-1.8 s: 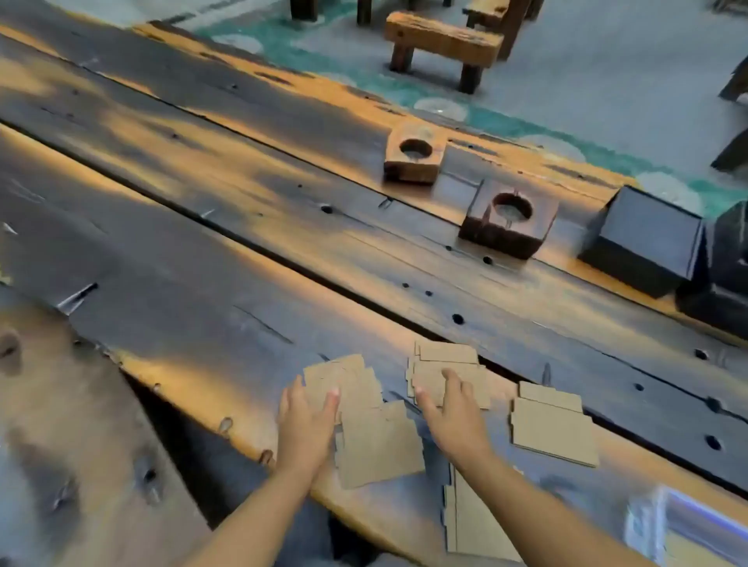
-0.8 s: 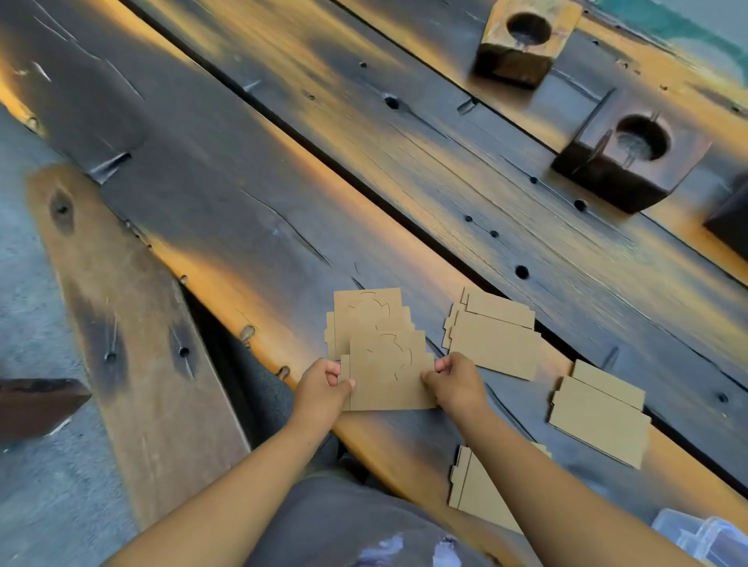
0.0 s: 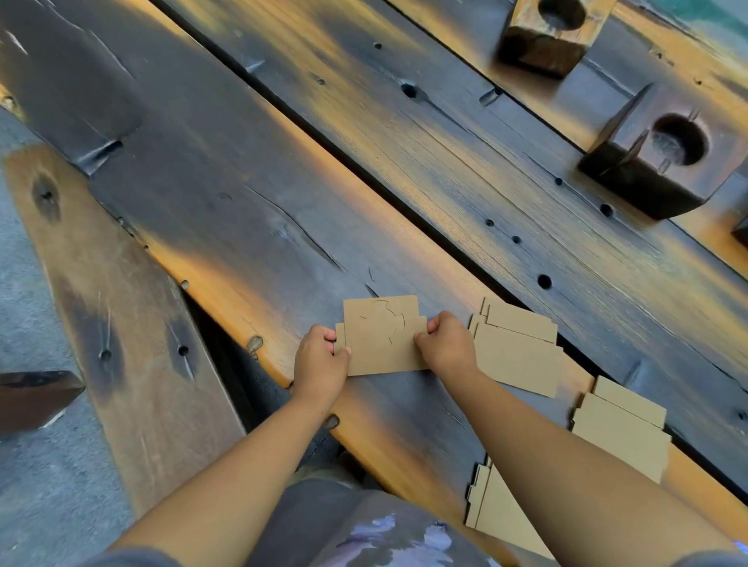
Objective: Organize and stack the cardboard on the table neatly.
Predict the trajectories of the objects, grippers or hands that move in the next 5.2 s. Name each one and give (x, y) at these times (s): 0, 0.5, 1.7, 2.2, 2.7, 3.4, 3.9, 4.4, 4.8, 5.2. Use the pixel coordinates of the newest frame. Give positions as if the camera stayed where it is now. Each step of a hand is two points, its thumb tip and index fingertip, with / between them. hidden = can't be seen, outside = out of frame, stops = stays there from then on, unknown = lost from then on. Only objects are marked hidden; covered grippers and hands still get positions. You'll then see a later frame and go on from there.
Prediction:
brown die-cut cardboard piece: (382, 336) (385, 334) (519, 350) (520, 345) (519, 345) (549, 380) (609, 422) (631, 434) (626, 431) (623, 435)
left hand: (347, 345)/(336, 337) (336, 345)/(327, 326) (478, 345)/(466, 328) (483, 343)/(476, 326) (483, 344)/(471, 323) (515, 375)/(501, 353) (575, 415)/(559, 389) (598, 429)/(584, 402) (597, 425)/(579, 395) (593, 426)/(572, 400)
right hand: (426, 336)/(429, 334) (432, 334)/(434, 327) (549, 369)/(564, 366) (554, 366)/(562, 361) (551, 361)/(567, 357) (570, 398)/(592, 403) (628, 441)/(657, 447) (653, 455)/(675, 458) (651, 452)/(668, 448) (643, 453)/(666, 456)

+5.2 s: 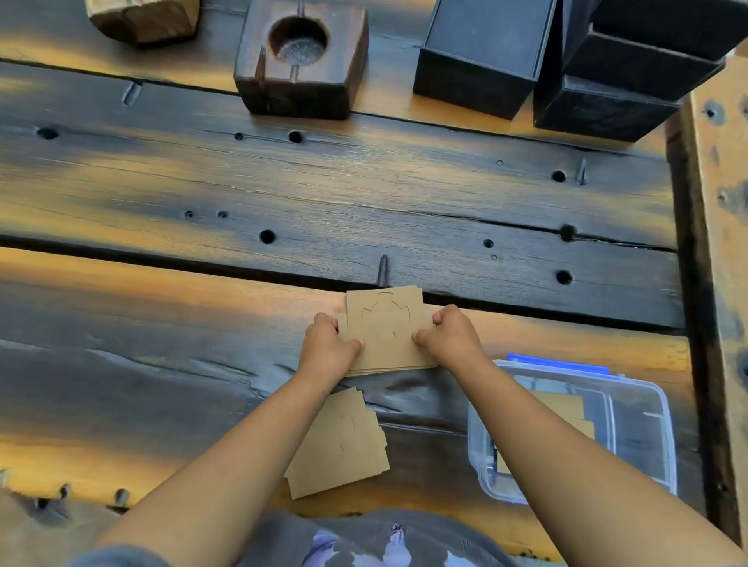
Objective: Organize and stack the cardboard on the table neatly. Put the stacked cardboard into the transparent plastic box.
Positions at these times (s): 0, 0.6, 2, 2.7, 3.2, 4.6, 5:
brown die-cut cardboard piece: (387, 330) (337, 408) (317, 452) (307, 431) (432, 427) (589, 450) (576, 456)
left hand: (361, 338)/(340, 326) (314, 419)/(293, 407) (301, 464)/(285, 454) (285, 425)/(271, 408) (382, 419)/(374, 397) (534, 451)/(516, 439) (525, 453)/(512, 442)
right hand: (414, 333)/(434, 322) (375, 403)/(391, 393) (359, 435)/(375, 420) (363, 426)/(385, 413) (475, 422)/(493, 408) (605, 447)/(621, 447) (591, 455)/(599, 448)

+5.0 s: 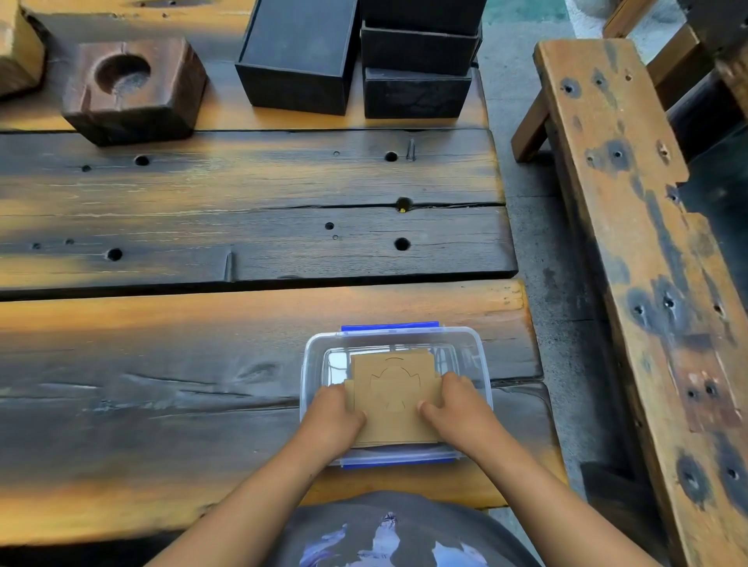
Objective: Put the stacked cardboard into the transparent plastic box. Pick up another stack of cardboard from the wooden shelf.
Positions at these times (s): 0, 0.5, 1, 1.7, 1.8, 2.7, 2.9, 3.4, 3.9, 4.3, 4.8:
brown die-cut cardboard piece: (394, 399) (395, 397) (396, 396) (395, 403) (395, 403) (395, 406) (394, 408) (382, 439) (367, 480) hidden hidden
left hand: (360, 408)/(356, 402) (360, 400)/(351, 390) (375, 392)/(362, 383) (370, 399)/(357, 398) (369, 401)/(359, 397) (363, 403)/(354, 401) (361, 403)/(356, 396) (368, 410)/(370, 369) outside outside unknown
right hand: (420, 398)/(435, 391) (419, 392)/(434, 383) (417, 382)/(425, 377) (416, 391)/(428, 388) (418, 392)/(430, 383) (418, 395)/(427, 387) (417, 395)/(428, 384) (429, 427)/(453, 416) outside outside unknown

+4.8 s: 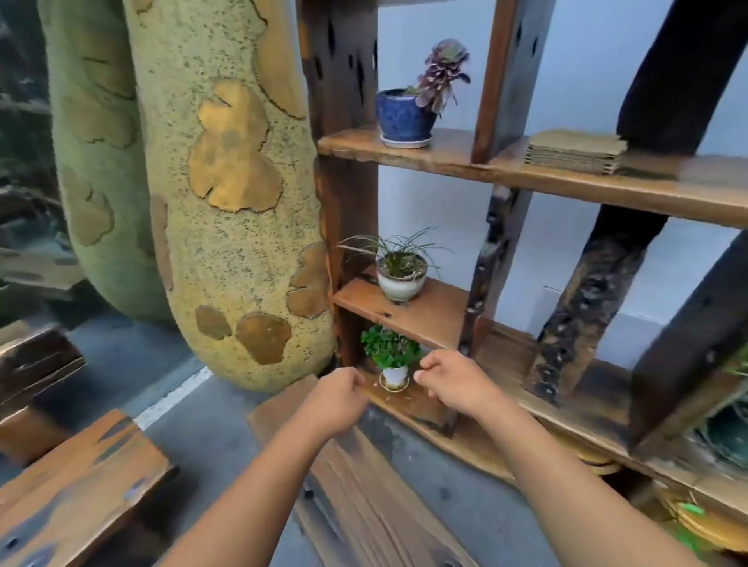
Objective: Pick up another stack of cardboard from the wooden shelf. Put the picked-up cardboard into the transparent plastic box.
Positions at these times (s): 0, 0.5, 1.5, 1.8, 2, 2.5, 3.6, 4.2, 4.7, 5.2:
thick stack of flat cardboard: (575, 151) (575, 151) (571, 144) (572, 148) (572, 146) (579, 145) outside hidden hidden hidden
left hand: (364, 395)/(366, 390) (468, 253)/(466, 248) (551, 133)/(536, 137) (552, 149)/(527, 157) (549, 151)/(532, 157) (554, 151)/(542, 154) outside unknown
right hand: (412, 374)/(418, 375) (530, 243)/(535, 246) (617, 136)/(630, 151) (599, 150)/(619, 153) (598, 151)/(613, 154) (603, 152)/(627, 147) outside unknown

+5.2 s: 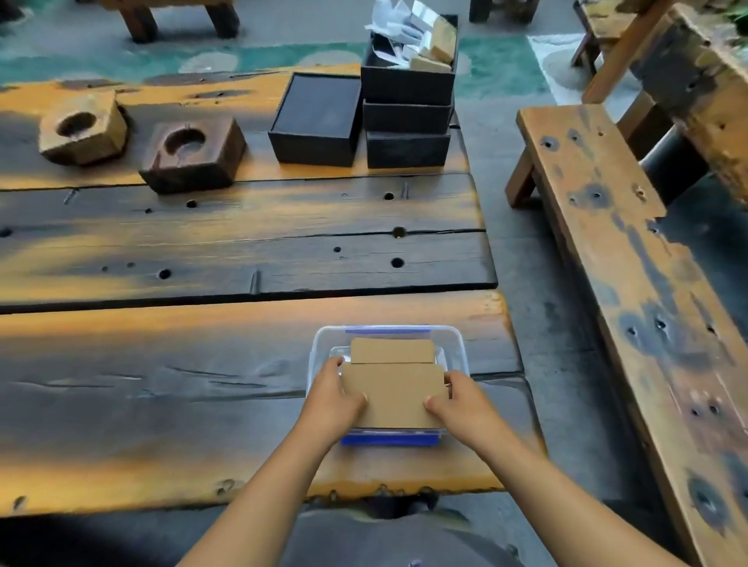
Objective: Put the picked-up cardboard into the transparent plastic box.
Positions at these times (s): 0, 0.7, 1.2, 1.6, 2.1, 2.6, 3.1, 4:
thick stack of flat cardboard: (394, 383) (392, 394) (391, 392) (392, 394) (393, 397) (392, 400) (392, 386) (388, 382)
left hand: (362, 394)/(355, 365) (361, 397)/(354, 389) (374, 385)/(365, 374) (379, 394)/(365, 381) (380, 402)/(364, 384) (383, 392)/(358, 382) (386, 380)/(360, 372) (368, 368)/(364, 372)
right hand: (426, 399)/(429, 390) (424, 406)/(434, 403) (416, 384)/(426, 378) (400, 383)/(415, 381) (402, 389)/(415, 386) (398, 394)/(426, 377) (397, 377)/(412, 367) (399, 375)/(415, 379)

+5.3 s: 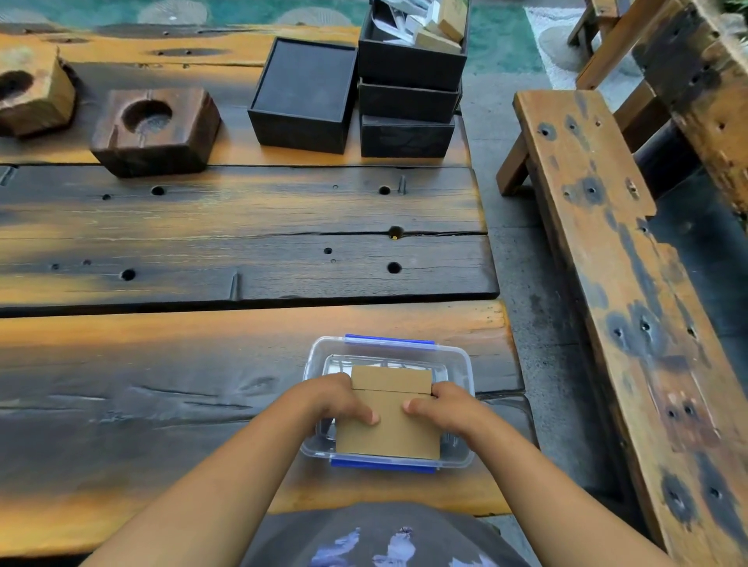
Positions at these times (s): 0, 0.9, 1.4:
left hand: (379, 422)/(351, 404) (384, 397)/(350, 386) (381, 404)/(357, 389)

